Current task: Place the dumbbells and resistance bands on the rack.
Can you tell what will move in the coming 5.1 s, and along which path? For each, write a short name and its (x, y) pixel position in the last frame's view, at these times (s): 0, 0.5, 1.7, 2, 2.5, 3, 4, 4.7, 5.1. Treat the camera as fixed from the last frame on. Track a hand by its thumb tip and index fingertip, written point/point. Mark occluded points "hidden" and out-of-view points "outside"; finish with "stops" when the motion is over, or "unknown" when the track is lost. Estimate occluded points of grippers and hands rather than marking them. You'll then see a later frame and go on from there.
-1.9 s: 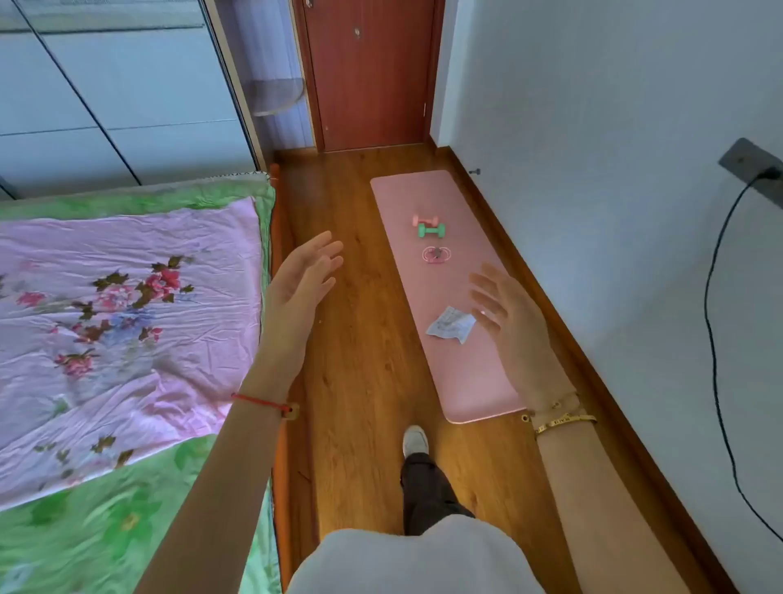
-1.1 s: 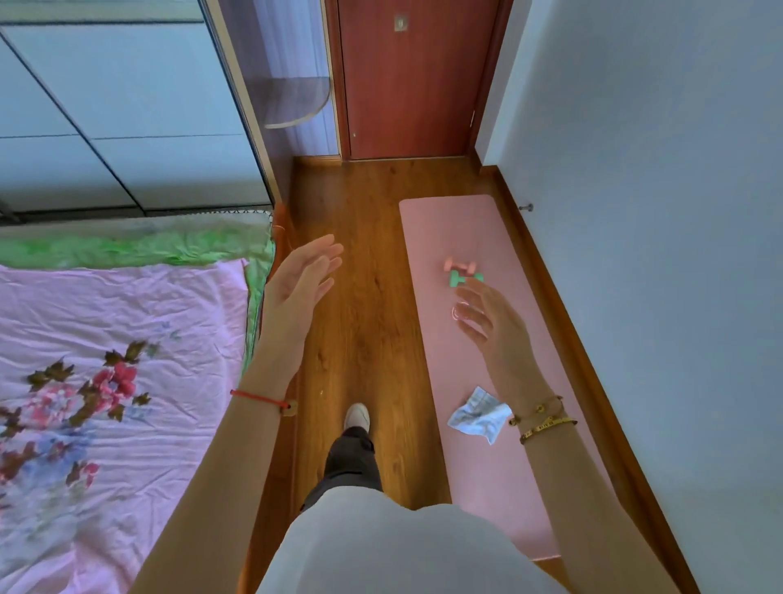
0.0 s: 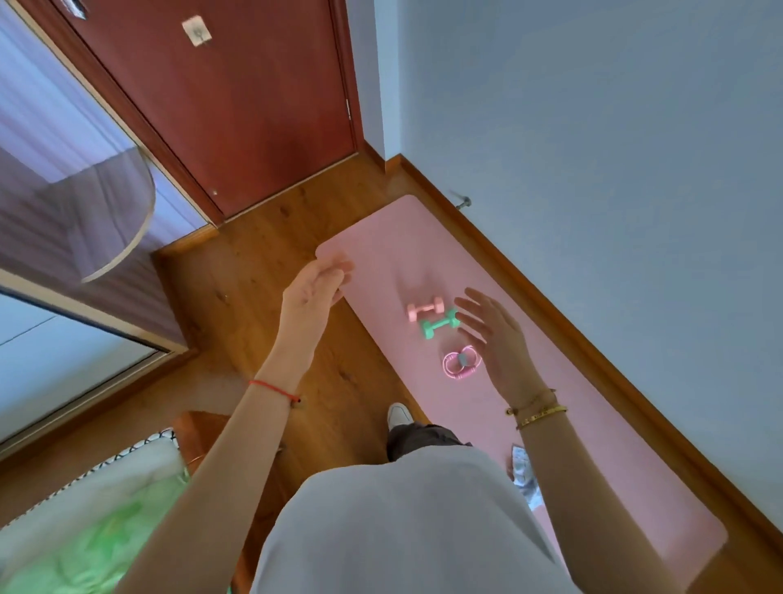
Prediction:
green dumbbell: (439, 323) (439, 323) (439, 323) (442, 322) (441, 319) (412, 275) (198, 228) (97, 188) (80, 199)
left hand: (339, 270)/(347, 256) (372, 188)/(380, 186) (432, 310)/(434, 306) (435, 322)/(438, 318) (431, 321)/(440, 318) (402, 282)/(411, 278) (193, 234)/(194, 230) (90, 180)/(82, 178) (75, 196)/(64, 207)
right hand: (469, 315)/(464, 297) (471, 241)/(459, 245) (447, 322)/(442, 326) (441, 322)/(437, 322) (437, 318)/(436, 319) (407, 273)/(406, 275) (186, 228)/(196, 238) (93, 189)/(96, 194) (81, 199)/(76, 199)

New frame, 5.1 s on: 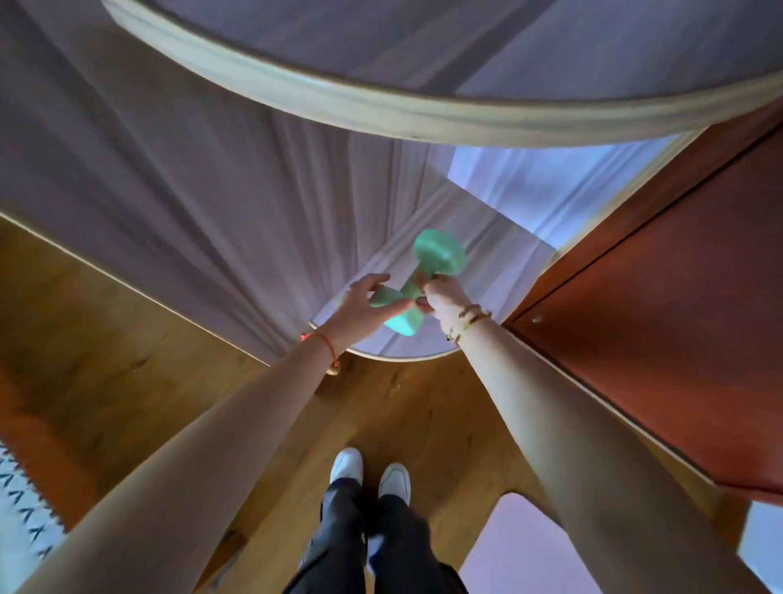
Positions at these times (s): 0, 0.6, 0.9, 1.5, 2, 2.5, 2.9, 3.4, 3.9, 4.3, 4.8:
green dumbbell: (417, 280) (400, 264) stops
left hand: (409, 303)/(391, 279) (386, 276)/(371, 265) (389, 282)/(373, 264) (379, 274)/(365, 262) (368, 289)/(384, 284) (463, 494)/(474, 483) outside outside outside outside outside
right hand: (417, 282)/(412, 283) (398, 262)/(396, 264) (397, 262)/(394, 269) (435, 272)/(430, 278) (488, 321)/(470, 315) outside/(528, 561) outside outside outside outside outside

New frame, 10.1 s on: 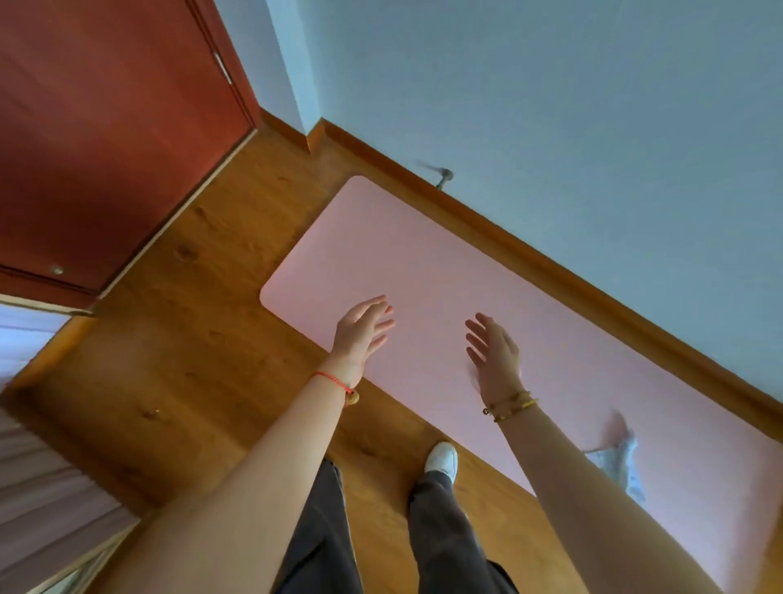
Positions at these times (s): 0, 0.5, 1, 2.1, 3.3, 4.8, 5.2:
pink figure-eight resistance band: hidden (518, 380) (518, 380) (519, 356) (87, 233) outside outside
left hand: (386, 302)/(388, 299) (514, 362)/(508, 357) (497, 370)/(490, 363) (509, 357)/(498, 348) (57, 266)/(75, 245) outside outside
right hand: (486, 320)/(474, 318) (587, 406)/(579, 404) (527, 384)/(533, 385) (517, 370)/(530, 364) (159, 242)/(180, 210) outside outside

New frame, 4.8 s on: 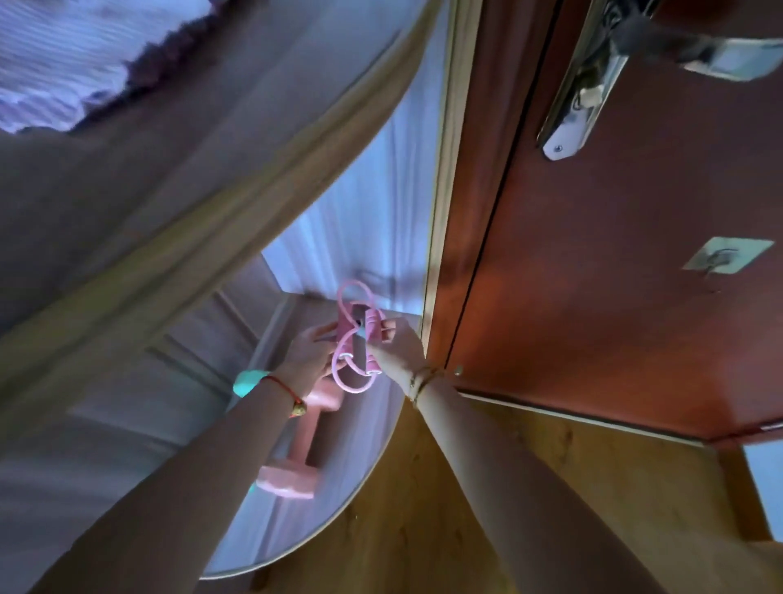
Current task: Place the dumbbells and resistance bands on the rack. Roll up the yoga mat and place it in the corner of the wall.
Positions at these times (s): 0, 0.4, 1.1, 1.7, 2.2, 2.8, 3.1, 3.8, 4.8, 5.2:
left hand: (343, 354)/(352, 338) (327, 341)/(341, 331) (402, 382)/(408, 359) outside unknown
right hand: (366, 309)/(369, 337) (379, 336)/(378, 336) (498, 431)/(489, 414) outside unknown

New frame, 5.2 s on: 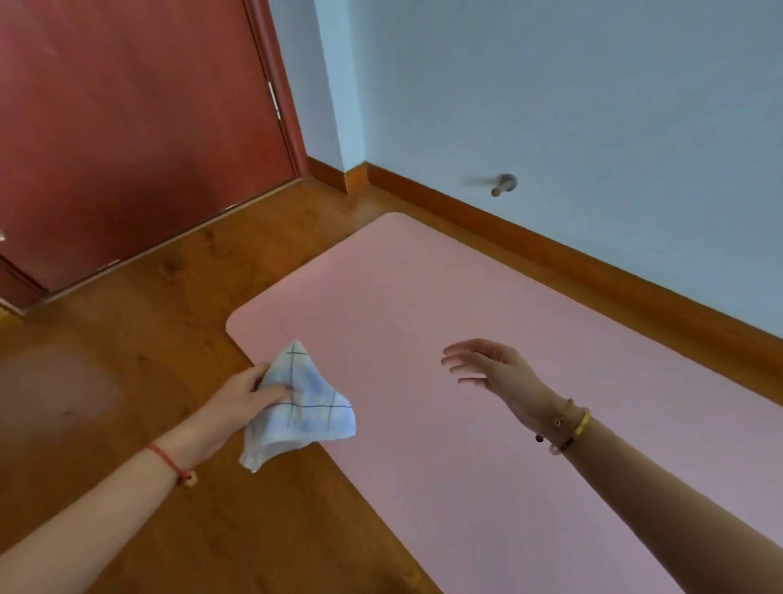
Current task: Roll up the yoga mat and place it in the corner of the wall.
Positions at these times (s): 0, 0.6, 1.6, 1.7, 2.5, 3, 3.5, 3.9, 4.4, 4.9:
blue checked cloth: (297, 407) (248, 423) (240, 410) stops
pink yoga mat: (538, 447) (538, 447) (538, 447) (396, 329) (428, 348) (445, 363) (451, 368) (467, 383) (492, 400) (536, 428)
left hand: (294, 391)/(297, 380) (243, 413)/(234, 404) (241, 314)/(230, 297) (245, 322)/(235, 306) (274, 320)/(281, 307) (305, 331)/(295, 302) (296, 348)/(293, 316) (334, 370)/(323, 337) (345, 366)/(314, 347) (380, 418)/(359, 368)
right hand: (461, 354)/(446, 355) (402, 349)/(389, 350) (306, 286)/(303, 278) (302, 286)/(300, 276) (311, 259)/(337, 264) (328, 307)/(338, 281) (324, 295)/(357, 290) (347, 308)/(376, 291) (385, 340)/(401, 329) (411, 342)/(428, 326)

